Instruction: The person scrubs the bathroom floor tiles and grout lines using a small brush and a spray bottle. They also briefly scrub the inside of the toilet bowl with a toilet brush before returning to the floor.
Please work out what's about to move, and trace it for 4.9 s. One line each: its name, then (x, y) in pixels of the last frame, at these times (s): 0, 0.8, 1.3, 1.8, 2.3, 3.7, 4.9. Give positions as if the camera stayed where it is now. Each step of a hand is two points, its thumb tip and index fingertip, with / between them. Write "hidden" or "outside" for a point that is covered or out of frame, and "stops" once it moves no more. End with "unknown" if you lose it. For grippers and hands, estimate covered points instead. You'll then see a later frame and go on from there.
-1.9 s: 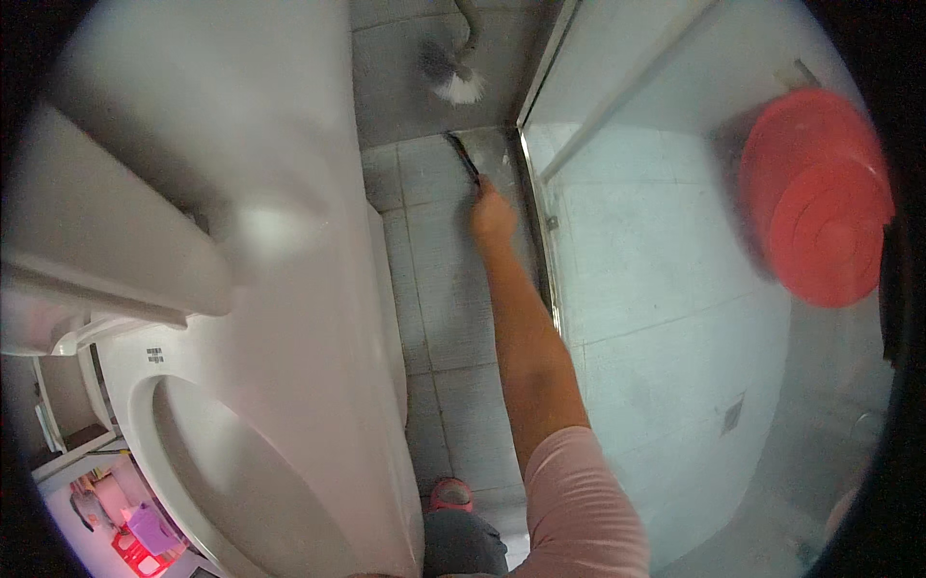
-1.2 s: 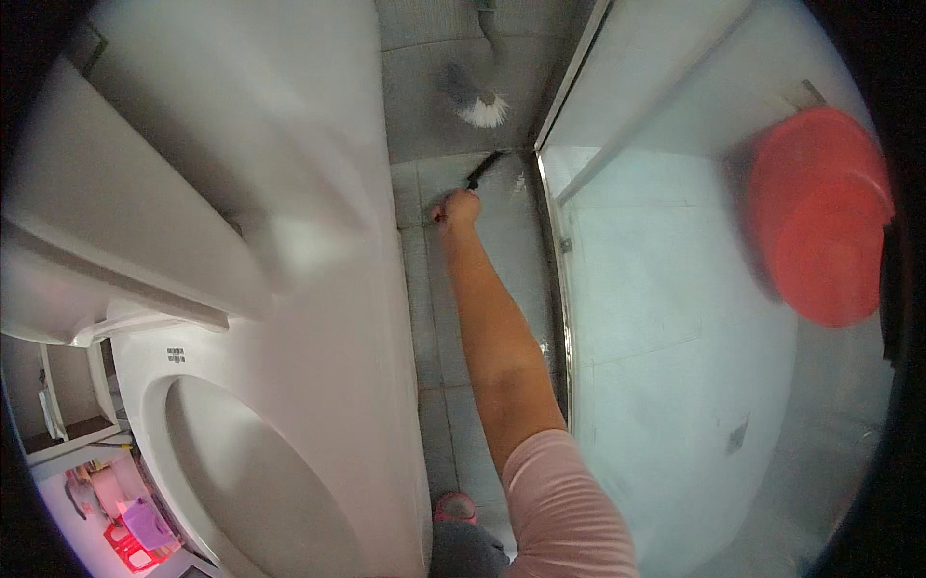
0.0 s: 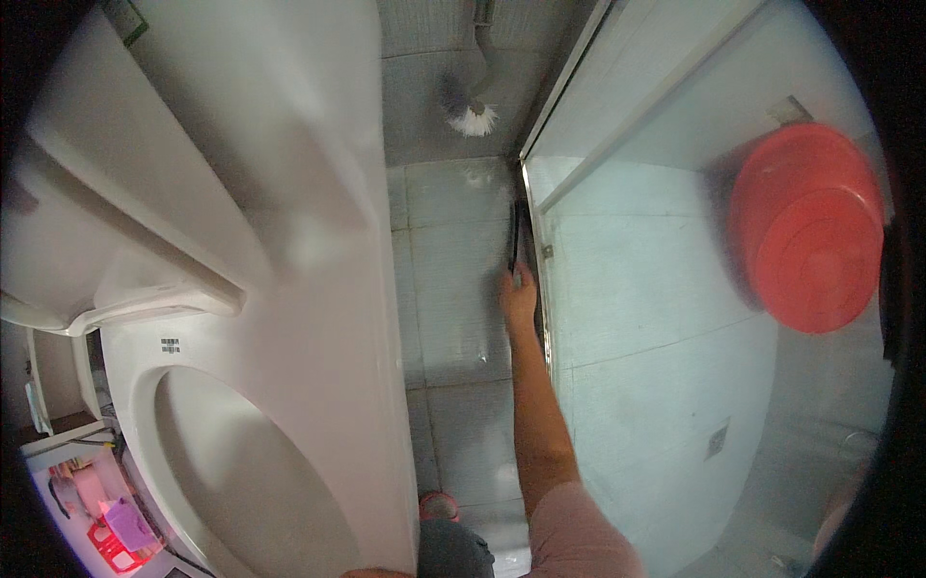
thin black crevice brush: (515, 246) (475, 197) (503, 189) (395, 211) (460, 192) (402, 248) (397, 300)
right hand: (499, 276)/(512, 261) (482, 237)/(486, 218) (489, 229)/(496, 208) (408, 249)/(411, 226) (435, 236)/(451, 211) (413, 291)/(418, 266) (404, 332)/(405, 337)

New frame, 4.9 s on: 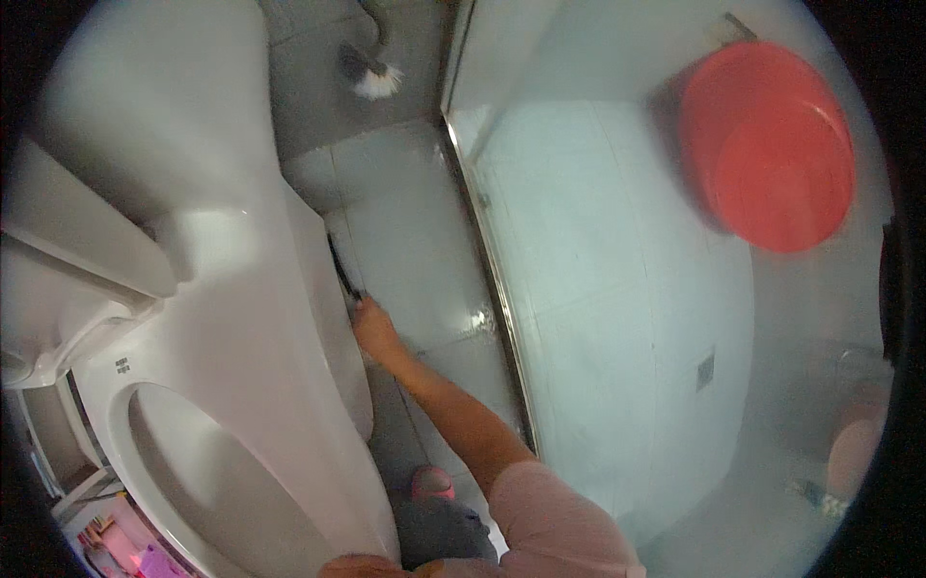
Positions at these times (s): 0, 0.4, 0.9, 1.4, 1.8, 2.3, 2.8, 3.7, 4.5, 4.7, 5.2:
thin black crevice brush: (346, 279) (363, 369) (447, 250) (491, 352) (485, 310) (494, 436) (506, 425) (538, 487) (529, 369) (528, 469) (488, 283)
left hand: outside outside outside (427, 569)/(431, 564) outside outside outside outside outside outside outside
right hand: (359, 310)/(362, 314) (376, 393)/(379, 386) (439, 290)/(451, 269) (486, 387)/(498, 366) (483, 356)/(492, 335) (480, 469)/(494, 452) (501, 457)/(509, 441) (527, 508)/(536, 495) (523, 406)/(529, 388) (520, 496)/(528, 481) (493, 331)/(498, 307)

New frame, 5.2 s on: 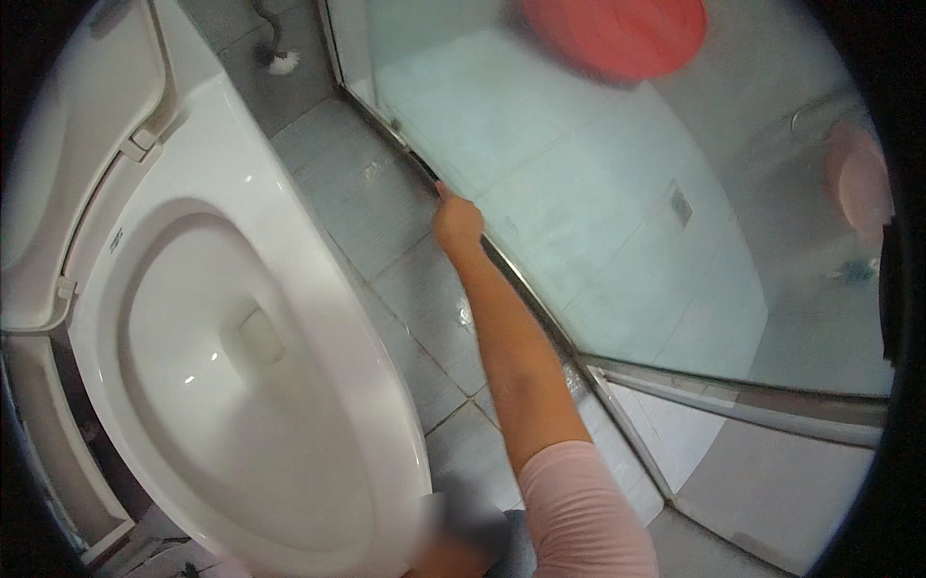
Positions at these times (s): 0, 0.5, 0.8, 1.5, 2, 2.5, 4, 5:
thin black crevice brush: (428, 171) (537, 389) (522, 424) (564, 365) (615, 454) (639, 490) (601, 547) (560, 577)
left hand: outside/(475, 551) outside outside outside outside outside outside outside
right hand: (452, 208)/(448, 191) (541, 432)/(546, 413) (522, 467)/(528, 448) (566, 399)/(567, 383) (609, 476)/(611, 464) (631, 508)/(636, 498) (594, 556)/(589, 553) outside

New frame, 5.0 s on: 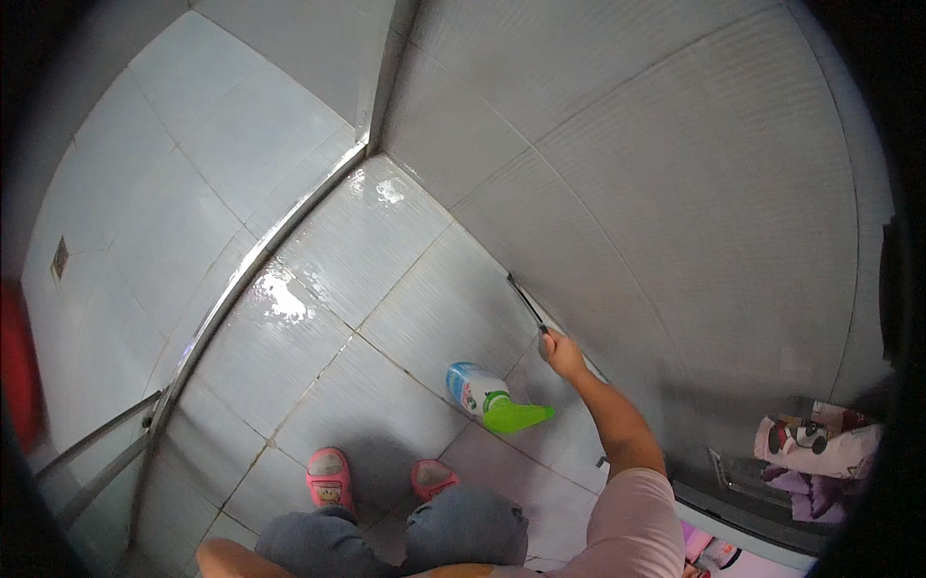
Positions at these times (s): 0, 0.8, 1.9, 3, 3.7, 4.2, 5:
thin black crevice brush: (530, 308) (476, 259) (471, 283) (444, 368) (457, 370) (424, 377) (395, 336)
spray bottle with green trigger: (486, 396) (486, 396) (493, 400) (299, 476) (293, 443) (286, 445) (255, 466)
left hand: outside outside (483, 419)/(501, 374) (316, 477)/(313, 447) (313, 425)/(306, 404) (297, 438)/(283, 406) (261, 468)/(223, 452)
right hand: (541, 332)/(540, 326) (493, 285)/(490, 280) (497, 311)/(493, 309) (471, 399)/(467, 397) (478, 405)/(473, 405) (454, 407)/(448, 393) (430, 355)/(428, 345)

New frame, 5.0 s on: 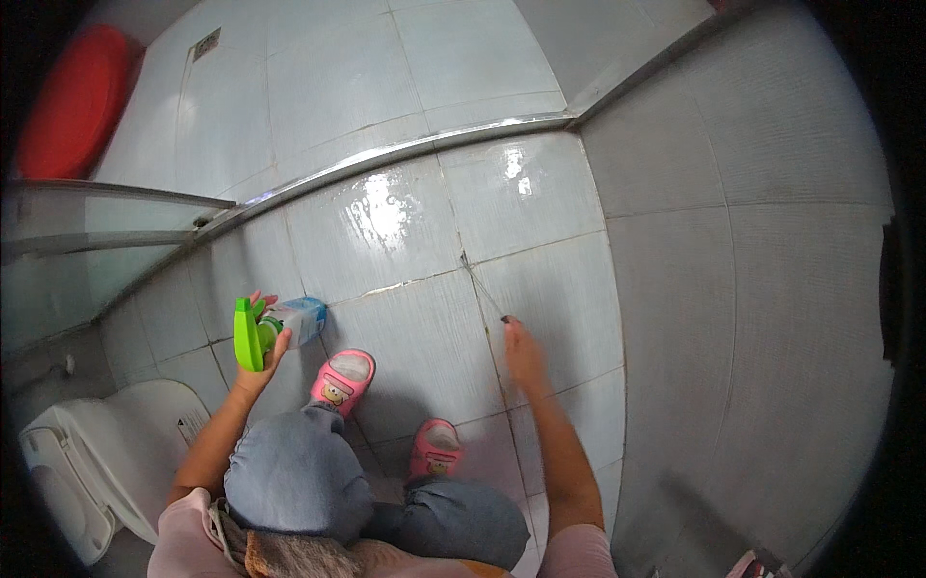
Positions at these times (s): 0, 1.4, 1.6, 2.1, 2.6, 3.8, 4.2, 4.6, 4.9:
thin black crevice brush: (488, 293) (464, 272) (469, 272) (490, 262) (480, 261) (460, 271) (464, 271) (449, 277) (486, 264)
left hand: (285, 332)/(259, 293) (301, 412)/(307, 404) (305, 413)/(312, 406) (311, 414)/(317, 407) stops
right hand: (509, 328)/(511, 320) (499, 264)/(520, 268) (495, 263)/(516, 267) (513, 264)/(534, 264) (508, 262)/(524, 269) (477, 268)/(504, 273) (479, 267)/(506, 269) (466, 276)/(495, 277) (503, 261)/(529, 267)

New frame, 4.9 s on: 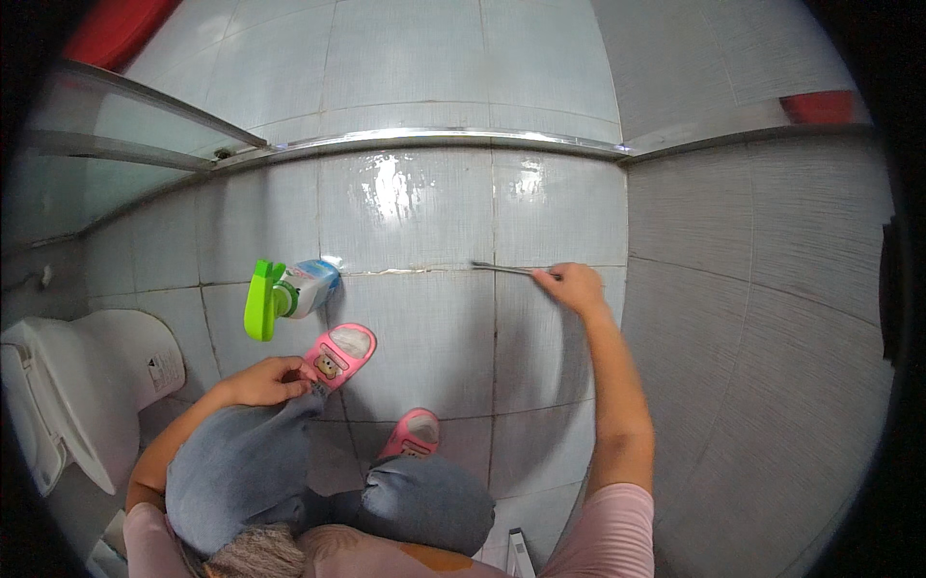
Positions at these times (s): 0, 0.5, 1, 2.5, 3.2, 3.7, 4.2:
thin black crevice brush: (512, 270) (464, 272) (509, 270) (492, 276) (496, 256) (495, 230) (489, 267)
right hand: (530, 272)/(551, 283) (502, 273)/(522, 279) (525, 275)/(543, 284) (504, 313)/(498, 331) (499, 291)/(494, 315) (499, 269)/(494, 290) (495, 286)/(490, 305)

